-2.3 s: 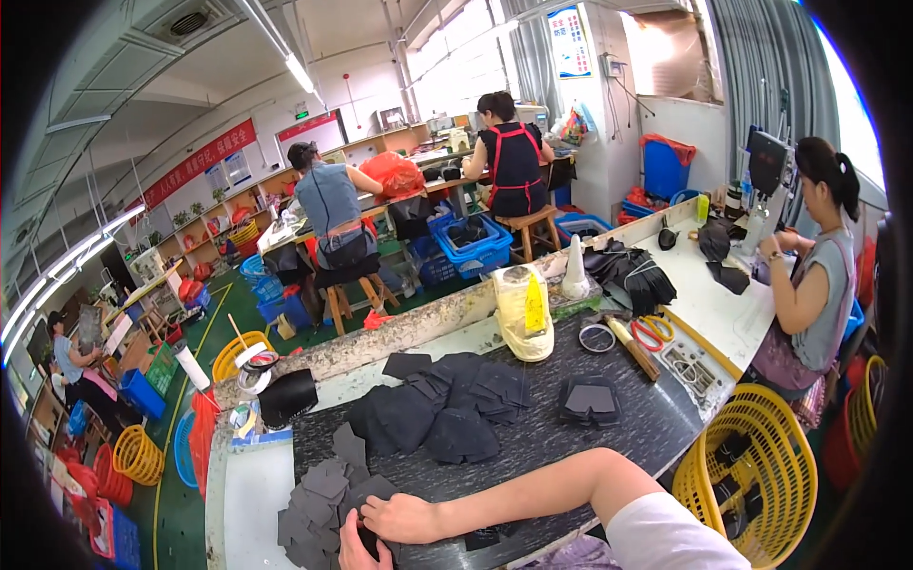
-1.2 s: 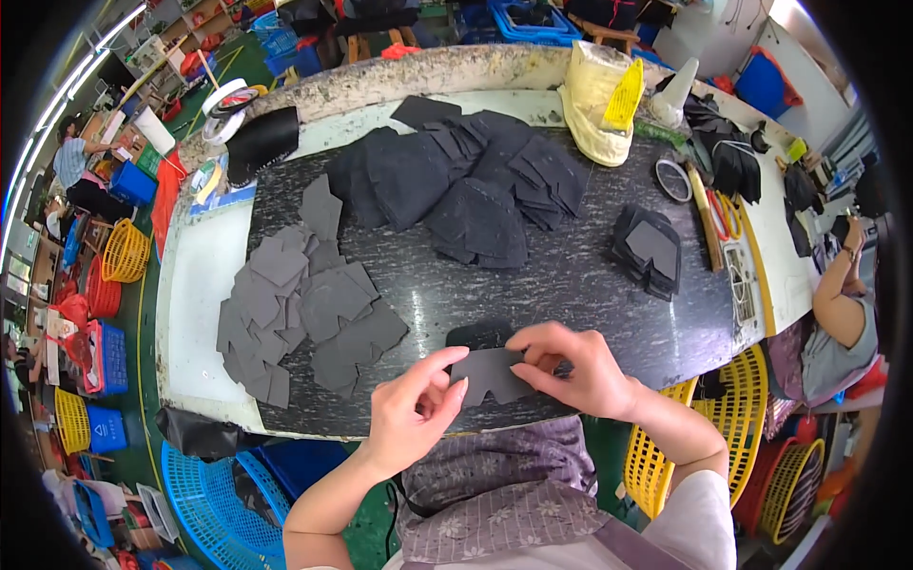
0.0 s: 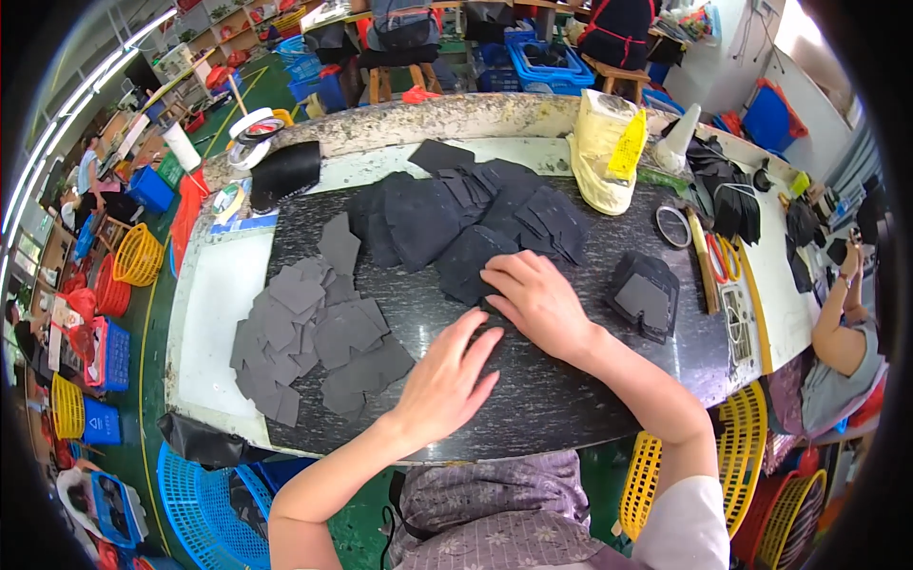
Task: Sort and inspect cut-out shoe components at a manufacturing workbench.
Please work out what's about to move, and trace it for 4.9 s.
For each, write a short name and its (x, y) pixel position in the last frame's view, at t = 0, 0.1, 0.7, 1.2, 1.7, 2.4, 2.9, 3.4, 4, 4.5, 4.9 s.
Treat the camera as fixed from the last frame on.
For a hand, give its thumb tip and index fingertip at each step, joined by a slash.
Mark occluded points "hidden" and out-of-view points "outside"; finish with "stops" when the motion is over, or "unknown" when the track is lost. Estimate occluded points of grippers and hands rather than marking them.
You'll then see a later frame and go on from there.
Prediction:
yellow glue brush: (626, 148) (626, 148) (626, 148) (680, 188) (548, 335) (625, 141) (617, 140) stops
black notched fabric piece: (474, 264) (475, 266) (505, 366) (486, 379) stops
gray notched reinforcement piece: hidden hidden hidden hidden hidden hidden hidden (365, 349) (407, 413) (486, 423) (483, 413)
left hand: (491, 377)/(494, 334) (498, 375)/(505, 323) (473, 414)/(491, 393) (475, 419)/(472, 407) (472, 418)/(476, 409) (357, 355)/(343, 327) (366, 355)/(346, 340) (275, 350)/(246, 329) (364, 364)/(363, 339) (464, 439)/(457, 389) (450, 427)/(436, 383)
right hand: (498, 304)/(491, 284) (495, 294)/(489, 277) (632, 187)/(645, 158) (679, 169)/(677, 182) (532, 332)/(544, 314) (633, 135)/(647, 121) (374, 358)/(339, 307) (382, 341)/(361, 327) (449, 425)/(434, 424) (504, 417)/(493, 392) (507, 403)/(497, 376)

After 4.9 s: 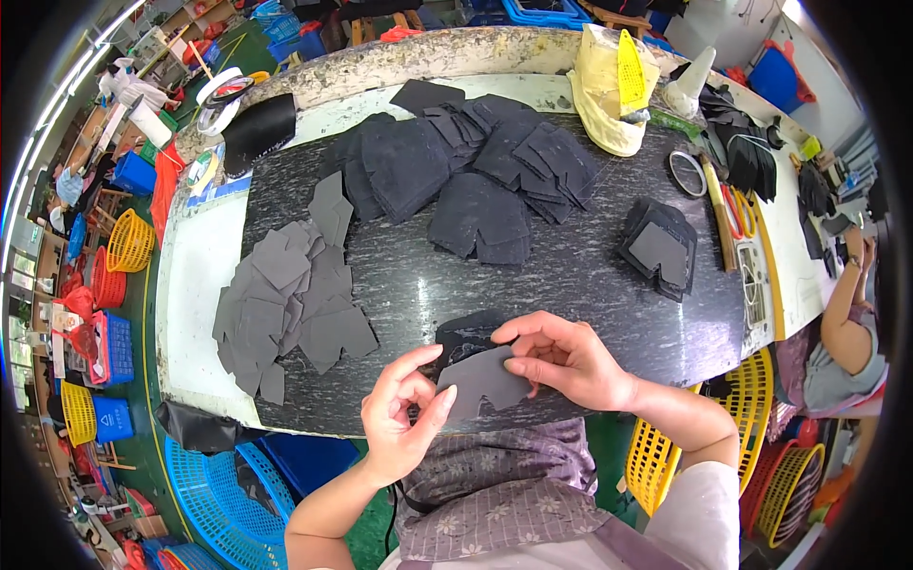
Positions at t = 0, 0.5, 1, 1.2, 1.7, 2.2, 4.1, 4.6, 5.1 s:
black notched fabric piece: (472, 339) (472, 339) (471, 340) (475, 337) (657, 245) (657, 245) hidden hidden hidden
gray notched reinforcement piece: (484, 382) (482, 407) (478, 357) (484, 355) (652, 264) (652, 264) hidden hidden hidden
black notched fabric piece: (481, 218) (481, 218) (481, 218) (481, 218) (472, 218) (502, 355) (499, 337) (659, 247) (659, 247)
gray notched reinforcement piece: hidden hidden hidden hidden (334, 334) hidden (504, 360) (652, 263) (652, 263)
gray notched reinforcement piece: hidden hidden hidden hidden hidden hidden hidden (514, 406) (533, 399)
left hand: (448, 396)/(430, 347) (459, 427)/(441, 369) (461, 386)/(467, 358) (460, 385)/(445, 378) (490, 323)/(494, 288) (394, 314)/(393, 277) (477, 374)/(487, 355) (488, 463)/(505, 437) (476, 401)/(494, 357)
right hand: (511, 370)/(498, 338) (521, 414)/(511, 396) (512, 362)/(506, 349) (496, 349)/(495, 318) (536, 255)/(523, 230) (543, 401)/(535, 386) (526, 359)/(523, 349) (512, 490)/(506, 425) (534, 413)/(533, 391)

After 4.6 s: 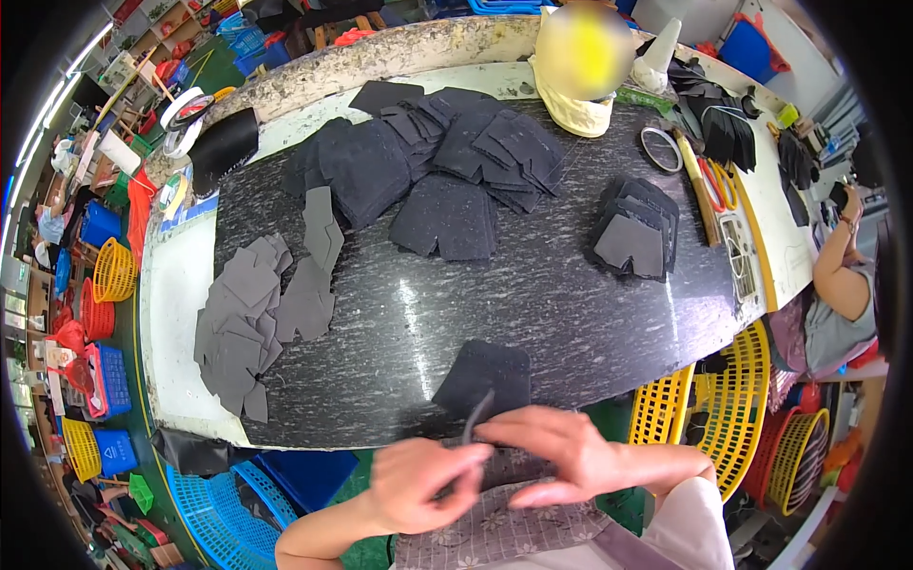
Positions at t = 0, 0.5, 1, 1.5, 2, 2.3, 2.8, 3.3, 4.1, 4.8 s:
black notched fabric piece: (484, 379) (484, 379) (496, 367) (663, 190) (663, 190) (663, 190) (663, 190) (663, 190) hidden hidden
gray notched reinforcement piece: (478, 419) (502, 408) (487, 400) (660, 212) (660, 212) (660, 212) (660, 212) (660, 212) hidden hidden
bunch of black fabric pieces: (508, 151) (508, 151) (508, 151) (508, 151) (428, 191) (448, 221) (453, 234) (432, 253) stops
gray notched reinforcement piece: hidden hidden hidden hidden hidden hidden hidden hidden (444, 374) (468, 374)
left hand: (476, 467)/(490, 440) (459, 405)/(471, 358) (456, 388)/(454, 362) (415, 349)/(416, 323) (424, 305)/(426, 280) (388, 324)/(385, 318) (437, 308)/(462, 274) (437, 318)/(441, 292) (427, 331)/(447, 273) (467, 478)/(446, 455)
right hand: (503, 494)/(490, 428) (520, 411)/(517, 390) (511, 431)/(492, 390) (639, 275)/(635, 254) (491, 220)/(481, 170) (465, 296)/(456, 235) (519, 140)/(524, 91) (463, 274)/(448, 250) (468, 344)/(448, 319) (544, 417)/(533, 415)

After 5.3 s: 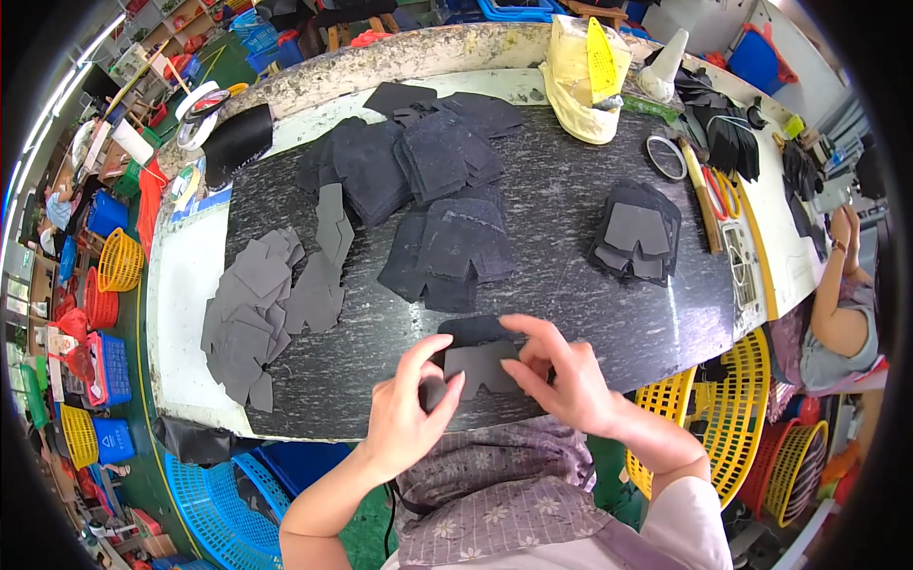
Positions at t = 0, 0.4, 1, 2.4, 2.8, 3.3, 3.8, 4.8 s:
black notched fabric piece: (478, 339) (474, 335) (639, 213) stops
gray notched reinforcement piece: (481, 368) (475, 359) (636, 228) stops
left hand: (459, 383)/(447, 349) (436, 368)/(428, 342) (410, 281)/(420, 274) (436, 376)/(439, 364) (454, 320)/(452, 295) (441, 323)/(441, 305) (344, 239)/(338, 184) (310, 295)/(307, 279)
right hand: (509, 370)/(506, 327) (518, 336)/(509, 324) (536, 207)/(531, 200) (488, 288)/(482, 263) (460, 287)/(446, 267) (517, 257)/(517, 260) (356, 255)/(362, 233) (358, 259)/(347, 226)

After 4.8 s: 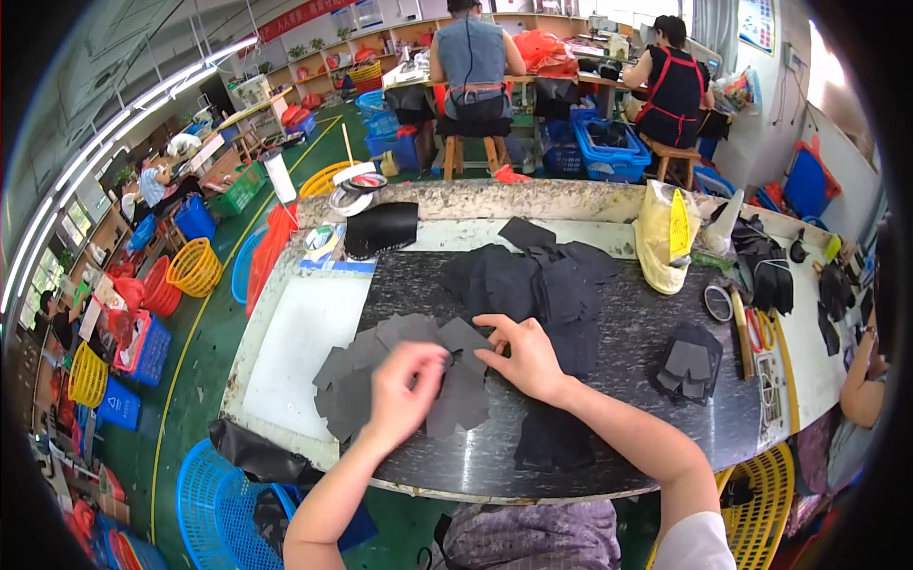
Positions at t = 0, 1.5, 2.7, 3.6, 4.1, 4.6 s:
gray notched reinforcement piece: (465, 343) (565, 461) (565, 435) (567, 429) (566, 432) (575, 428)
left hand: (440, 372)/(443, 359) (535, 476)/(518, 474) (550, 444)/(552, 429) stops
right hand: (481, 355)/(479, 328) (570, 481)/(562, 456) (569, 461)/(571, 434) (571, 431)/(567, 423) (568, 443)/(566, 428) (584, 414)/(579, 417)

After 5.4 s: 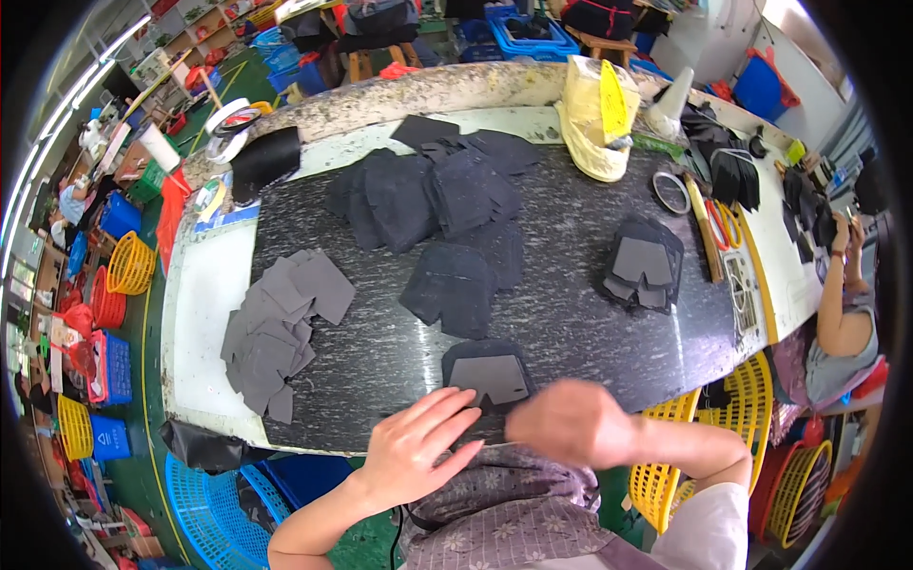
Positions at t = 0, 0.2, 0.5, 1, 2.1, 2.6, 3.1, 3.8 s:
black notched fabric piece: (449, 288) (447, 274) (439, 282) (487, 359) (487, 359) (487, 359) (485, 382) (653, 243)
gray notched reinforcement piece: hidden hidden hidden (417, 387) (435, 423) (495, 375) (476, 388) (645, 249)
left hand: (472, 440)/(472, 411) (441, 400)/(438, 380) (462, 348)/(462, 328) (412, 318)/(440, 291) (428, 415)/(417, 404) (478, 372)/(478, 331) (439, 336)/(438, 338) (456, 334)/(464, 324)
right hand: (528, 433)/(512, 420) (466, 336)/(450, 307) (517, 268)/(509, 245) (465, 373)/(451, 321) (451, 395)/(441, 319) (519, 381)/(512, 370) (494, 407)/(502, 363) (495, 273)/(489, 248)

